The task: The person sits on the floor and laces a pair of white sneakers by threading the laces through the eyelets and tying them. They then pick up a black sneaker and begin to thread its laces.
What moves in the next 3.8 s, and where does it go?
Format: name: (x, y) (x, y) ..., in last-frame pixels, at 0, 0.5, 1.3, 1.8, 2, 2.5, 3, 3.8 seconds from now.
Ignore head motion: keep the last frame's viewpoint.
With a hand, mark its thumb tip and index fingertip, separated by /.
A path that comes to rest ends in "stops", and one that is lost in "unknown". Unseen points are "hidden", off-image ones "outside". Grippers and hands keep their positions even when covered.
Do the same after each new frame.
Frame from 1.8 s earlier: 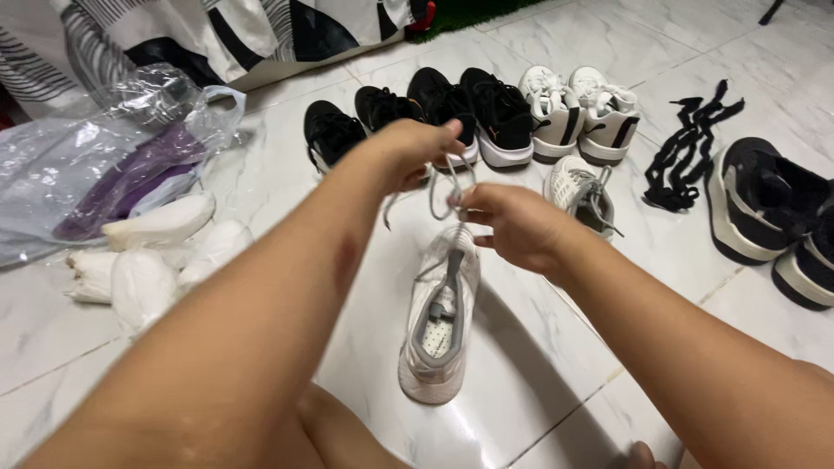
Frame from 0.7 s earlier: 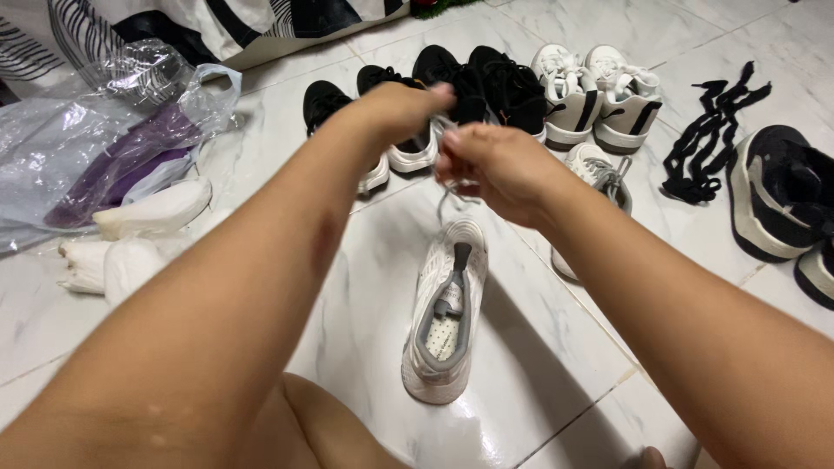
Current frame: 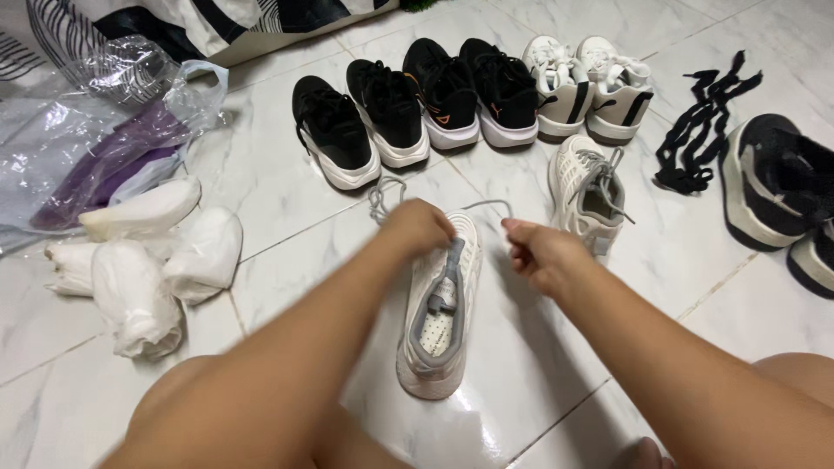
white sneaker with grey lining: (439, 306) (445, 309) (452, 307) (439, 308) (448, 314) (450, 322) (450, 322) (448, 309)
grey shoelace: (391, 202) (386, 207) (393, 208) (394, 207) (395, 209) (422, 244) (459, 216) (422, 218)
left hand: (447, 244)/(450, 237) (466, 250)/(464, 246) (470, 254)/(466, 251) (465, 247)/(460, 248) (459, 257)/(452, 259) (453, 225)/(454, 224) (439, 172)/(445, 151) (431, 226)/(432, 229)
right hand: (511, 222)/(505, 226) (477, 244)/(475, 242) (483, 246)/(482, 249) (453, 304)/(486, 227) (482, 281)/(499, 230) (459, 233)/(456, 190) (450, 183)/(450, 187) (460, 256)/(458, 248)

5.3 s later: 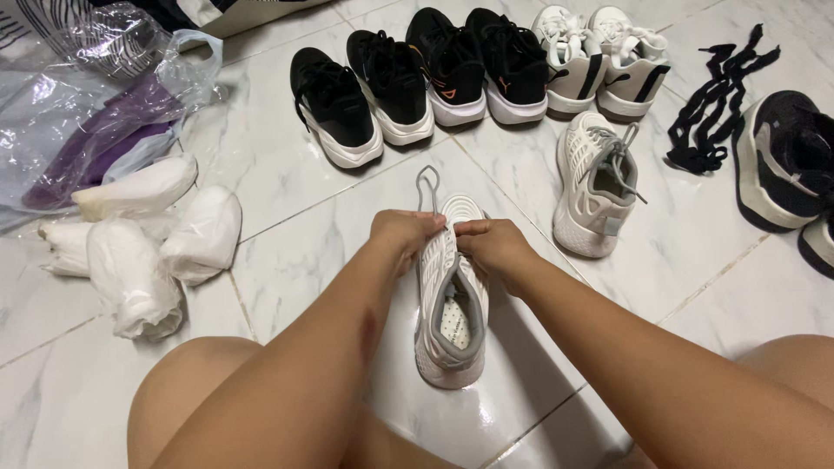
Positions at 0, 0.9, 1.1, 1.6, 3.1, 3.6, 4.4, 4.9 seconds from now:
white sneaker with grey lining: (451, 292) (454, 288) (452, 288) (440, 274) (453, 321) stops
grey shoelace: (429, 193) (436, 190) (432, 191) (457, 228) (475, 240) (473, 256) (460, 245) (453, 226)
left hand: (441, 219)/(439, 222) (447, 232)/(451, 223) (458, 249)/(435, 209) (416, 233)/(402, 204) (454, 209)/(465, 195) (463, 218)/(459, 211) (451, 190)/(425, 148) (456, 279)/(435, 241)
right hand: (455, 241)/(447, 239) (459, 236)/(462, 227) (460, 230)/(461, 229) (526, 229)/(517, 229) (492, 234)/(492, 236) (496, 198)/(494, 175) (463, 201)/(463, 189) (473, 150)/(468, 146)

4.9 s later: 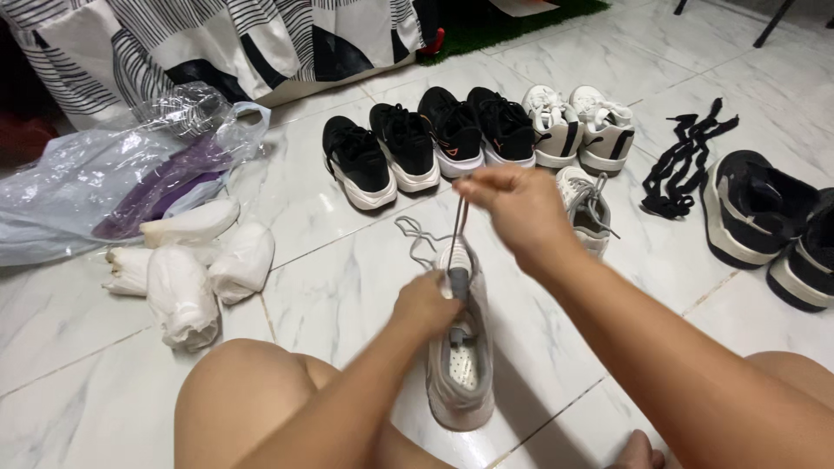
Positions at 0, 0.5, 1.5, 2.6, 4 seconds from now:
white sneaker with grey lining: (460, 334) (452, 313) (403, 271) (424, 273) (428, 270)
grey shoelace: (453, 241) (456, 240) (542, 212) (546, 175) (537, 186)
left hand: (460, 299)/(441, 269) (428, 281)/(417, 285) (344, 262)/(314, 241) (382, 278)/(365, 285) (386, 275)/(371, 257)
right hand: (466, 183)/(464, 182) (531, 156)/(517, 161) (694, 144)/(678, 143) (685, 72)/(676, 74) (631, 102)/(619, 107)

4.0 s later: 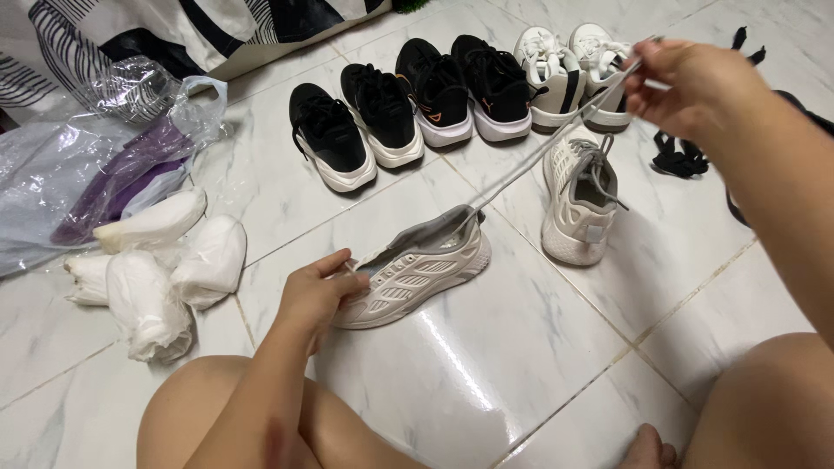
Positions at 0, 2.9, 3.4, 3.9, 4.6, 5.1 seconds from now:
white sneaker with grey lining: (410, 271) (432, 347) (432, 347) (432, 347) (432, 347) (431, 335)
grey shoelace: (534, 159) (426, 223) (450, 218) (445, 223) (421, 221) (428, 227)
left hand: (365, 278)/(349, 255) (394, 66)/(400, 92) (344, 164)/(333, 156) (420, 255)/(398, 223) (409, 277)/(412, 264) (432, 273)/(415, 260)
right hand: (649, 48)/(633, 55) (506, 41)/(500, 45) (444, 157)/(447, 164) (444, 134)/(441, 136) (451, 163)/(451, 136) (450, 277)/(457, 275)

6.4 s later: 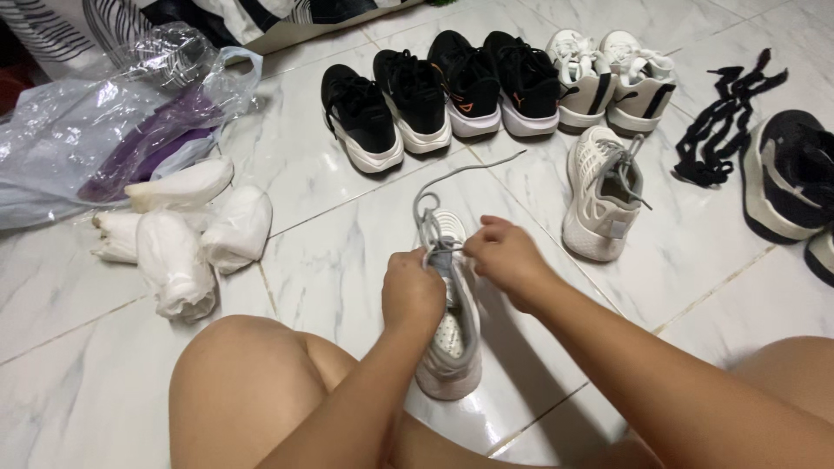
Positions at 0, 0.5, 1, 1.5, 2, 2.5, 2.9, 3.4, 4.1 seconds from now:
white sneaker with grey lining: (451, 305) (437, 304) (434, 301) (434, 301) (434, 301) (439, 293) (435, 293) (447, 289) (447, 294)
grey shoelace: (430, 215) (498, 241) (448, 253) (465, 253) (459, 210) (467, 219) (460, 223) stops
left hand: (425, 268)/(421, 250) (409, 265)/(406, 244) (406, 207)/(409, 223) (420, 130)/(429, 158) (417, 145)/(425, 150) (405, 105)/(416, 116) (443, 170)/(441, 175) (458, 229)/(431, 234) (458, 236)/(428, 250)
right hand: (469, 246)/(472, 253) (794, 190)/(770, 193) (492, 251)/(489, 250) (441, 212)/(434, 214) (508, 51)/(488, 61) (475, 258)/(481, 234) (450, 263)/(474, 247) (467, 254)/(468, 254) (460, 249)/(471, 265)

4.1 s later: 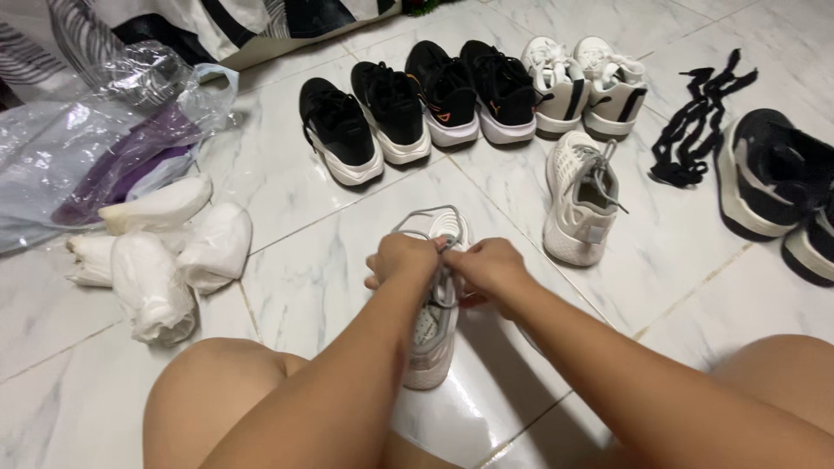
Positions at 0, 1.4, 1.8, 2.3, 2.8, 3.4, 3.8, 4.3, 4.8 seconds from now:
white sneaker with grey lining: (435, 298) (437, 298) (412, 293) (417, 298) (426, 296) stops
grey shoelace: (446, 228) (445, 229) (487, 229) (487, 235) (477, 262) (463, 276) (462, 238) (472, 255) (461, 226)
left hand: (446, 240)/(417, 254) (446, 240)/(431, 254) (391, 253)/(381, 236) (414, 270)/(401, 243) (410, 263)/(407, 254) (440, 281)/(429, 303) (414, 188)/(423, 200) (391, 194)/(400, 194) (435, 260)/(437, 263)
right hand: (448, 253)/(460, 268) (478, 243)/(477, 247) (728, 190)/(713, 189) (757, 127)/(750, 124) (560, 150)/(550, 146) (477, 276)/(471, 255) (479, 255)/(472, 264) (523, 320)/(534, 326) (491, 238)/(480, 238)

